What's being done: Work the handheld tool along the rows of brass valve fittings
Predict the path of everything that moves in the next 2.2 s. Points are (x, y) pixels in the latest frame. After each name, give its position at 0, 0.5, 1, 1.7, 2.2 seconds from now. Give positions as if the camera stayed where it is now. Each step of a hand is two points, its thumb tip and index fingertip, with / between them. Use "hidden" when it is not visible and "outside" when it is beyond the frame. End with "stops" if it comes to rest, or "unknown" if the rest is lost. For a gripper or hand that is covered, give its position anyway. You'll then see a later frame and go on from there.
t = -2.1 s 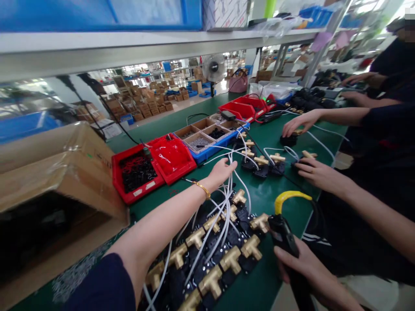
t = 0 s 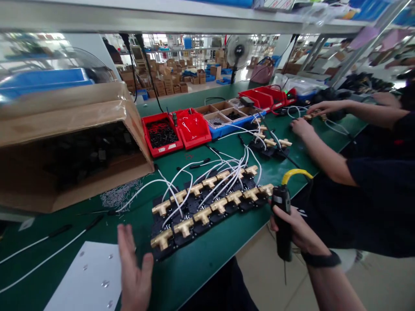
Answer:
black electric screwdriver with yellow cord sleeve: (283, 223) (364, 236) (362, 204) (333, 177) (328, 172)
left hand: (153, 241)/(125, 225) (261, 203)/(267, 187) (273, 186)/(274, 184) (273, 184)/(271, 183) (272, 184)/(270, 183)
right hand: (271, 205)/(274, 210) (354, 219)/(337, 209) outside/(395, 191) (364, 173)/(348, 168) (354, 161)/(343, 163)

